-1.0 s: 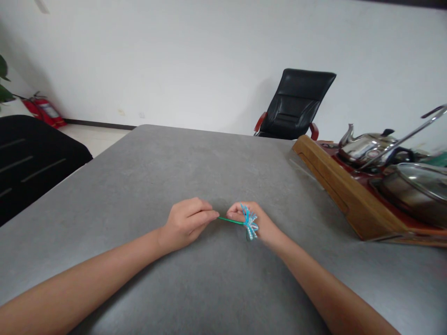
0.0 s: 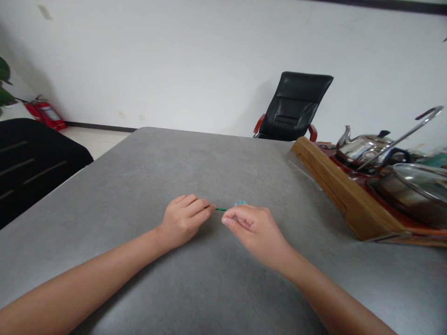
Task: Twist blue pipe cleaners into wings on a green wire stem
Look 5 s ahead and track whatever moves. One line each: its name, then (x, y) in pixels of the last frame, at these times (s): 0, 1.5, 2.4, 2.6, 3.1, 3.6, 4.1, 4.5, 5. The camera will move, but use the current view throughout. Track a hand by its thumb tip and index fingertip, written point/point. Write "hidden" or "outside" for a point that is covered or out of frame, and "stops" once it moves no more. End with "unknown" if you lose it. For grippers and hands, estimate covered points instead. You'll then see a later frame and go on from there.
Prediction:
blue flower on green wire stem: (233, 206) (240, 230) (228, 195) (229, 196) (220, 187) (198, 159) (186, 145) (212, 170) (220, 184)
left hand: (207, 211)/(214, 209) (212, 222)/(219, 221) (206, 206)/(211, 203) (210, 206)/(216, 207) (207, 197)/(213, 199) (185, 173)/(189, 173) (172, 161)/(177, 160) (193, 184)/(200, 181) (205, 194)/(210, 193)
right hand: (226, 218)/(225, 228) (230, 206)/(232, 213) (226, 220)/(223, 225) (228, 218)/(226, 223) (221, 217)/(217, 222) (248, 194)/(242, 195) (286, 187)/(283, 169) (215, 193)/(217, 178) (211, 192)/(213, 197)

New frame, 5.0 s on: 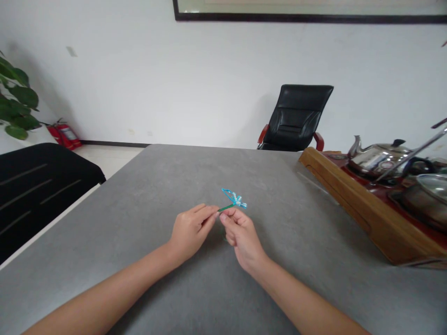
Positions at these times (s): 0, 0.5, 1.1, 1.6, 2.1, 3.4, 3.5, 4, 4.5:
blue flower on green wire stem: (231, 204) (231, 203) (229, 202) (231, 205) (247, 239) (233, 213) (233, 211) (230, 207) (246, 236)
left hand: (216, 215)/(220, 213) (217, 214)/(220, 215) (217, 212)/(219, 217) (217, 214)/(216, 219) (223, 235)/(226, 236) (214, 220)/(217, 219) (213, 218)/(217, 219) (212, 216)/(216, 216) (220, 235)/(227, 235)
right hand: (223, 213)/(224, 218) (222, 213)/(223, 217) (222, 215)/(223, 220) (222, 215)/(224, 219) (226, 226)/(230, 231) (232, 242)/(229, 249) (232, 241)/(229, 247) (232, 235)/(229, 241) (231, 224)/(231, 232)

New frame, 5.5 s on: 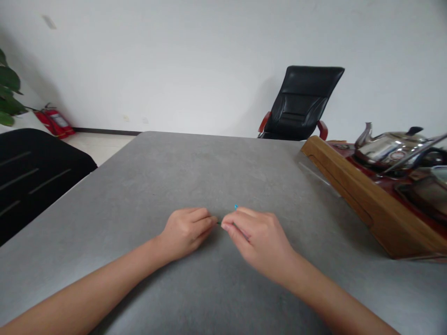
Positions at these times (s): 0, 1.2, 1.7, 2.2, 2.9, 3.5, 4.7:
blue flower on green wire stem: (232, 213) (242, 231) (245, 247) (224, 227) (233, 210) (241, 224) (243, 241)
left hand: (211, 224)/(216, 223) (211, 229)/(218, 227) (214, 237)/(221, 236) (212, 229)/(215, 229) (206, 217)/(212, 214) (210, 225)/(217, 224) (215, 234)/(219, 234)
right hand: (227, 224)/(226, 232) (225, 219)/(227, 227) (229, 213)/(230, 218) (227, 223)/(226, 233) (227, 234)/(226, 241) (223, 219)/(221, 227) (227, 215)/(229, 222)

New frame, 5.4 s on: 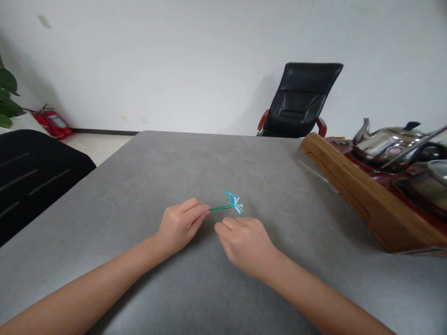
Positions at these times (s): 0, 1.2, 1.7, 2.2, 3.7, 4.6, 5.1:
left hand: (205, 213)/(211, 212) (216, 215)/(216, 222) (216, 216)/(220, 221) (217, 218)/(219, 220) (217, 217)/(213, 224) stops
right hand: (223, 231)/(223, 239) (225, 210)/(222, 206) (209, 227)/(211, 216) (220, 212)/(221, 216) (221, 211)/(225, 219) (220, 212)/(221, 216) (220, 212)/(221, 217)

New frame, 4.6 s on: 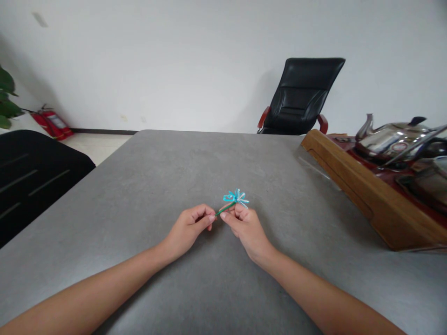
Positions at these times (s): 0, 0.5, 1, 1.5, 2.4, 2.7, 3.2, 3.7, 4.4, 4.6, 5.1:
blue flower on green wire stem: (231, 202) (232, 203) (231, 201) (232, 201) (231, 201) (232, 202) (231, 201) (234, 204) (220, 188) (218, 190) (206, 186)
thin green thread: hidden hidden hidden hidden hidden hidden hidden hidden hidden (239, 233) (244, 224)
left hand: (215, 216)/(213, 225) (216, 216)/(214, 225) (215, 216)/(214, 227) (216, 216)/(215, 226) (215, 216)/(214, 227) (215, 217)/(217, 225) (215, 216)/(214, 226) (220, 215)/(215, 225) (221, 202)/(225, 205) (218, 201)/(218, 204) (210, 199)/(211, 201)
right hand: (221, 212)/(221, 215) (220, 211)/(221, 216) (221, 212)/(223, 217) (221, 212)/(223, 217) (221, 212)/(221, 215) (221, 212)/(221, 215) (221, 212)/(221, 216) (221, 213)/(222, 219) (223, 211)/(230, 219) (226, 208)/(231, 215) (231, 201)/(236, 207)

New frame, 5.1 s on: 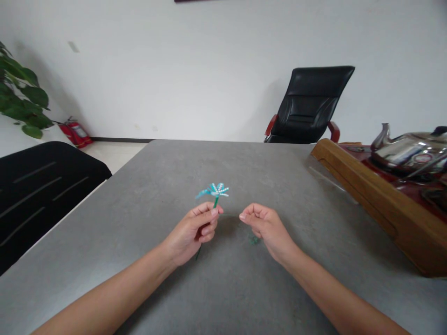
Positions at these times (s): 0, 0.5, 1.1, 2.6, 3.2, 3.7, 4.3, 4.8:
thin green thread: (254, 237) (248, 215) hidden (240, 222) hidden hidden (245, 228) (254, 218)
left hand: (219, 211)/(220, 213) (216, 207)/(219, 211) (223, 212)/(225, 220) (212, 204)/(213, 210) (219, 210)/(219, 215) (221, 213)/(215, 216) (216, 208)/(213, 211) (214, 207)/(215, 208)
right hand: (239, 213)/(245, 220) (250, 208)/(253, 214) (243, 217)/(238, 205) (239, 208)/(250, 216) (232, 216)/(224, 208) (230, 214)/(238, 222) (241, 203)/(248, 211) (255, 196)/(247, 200)

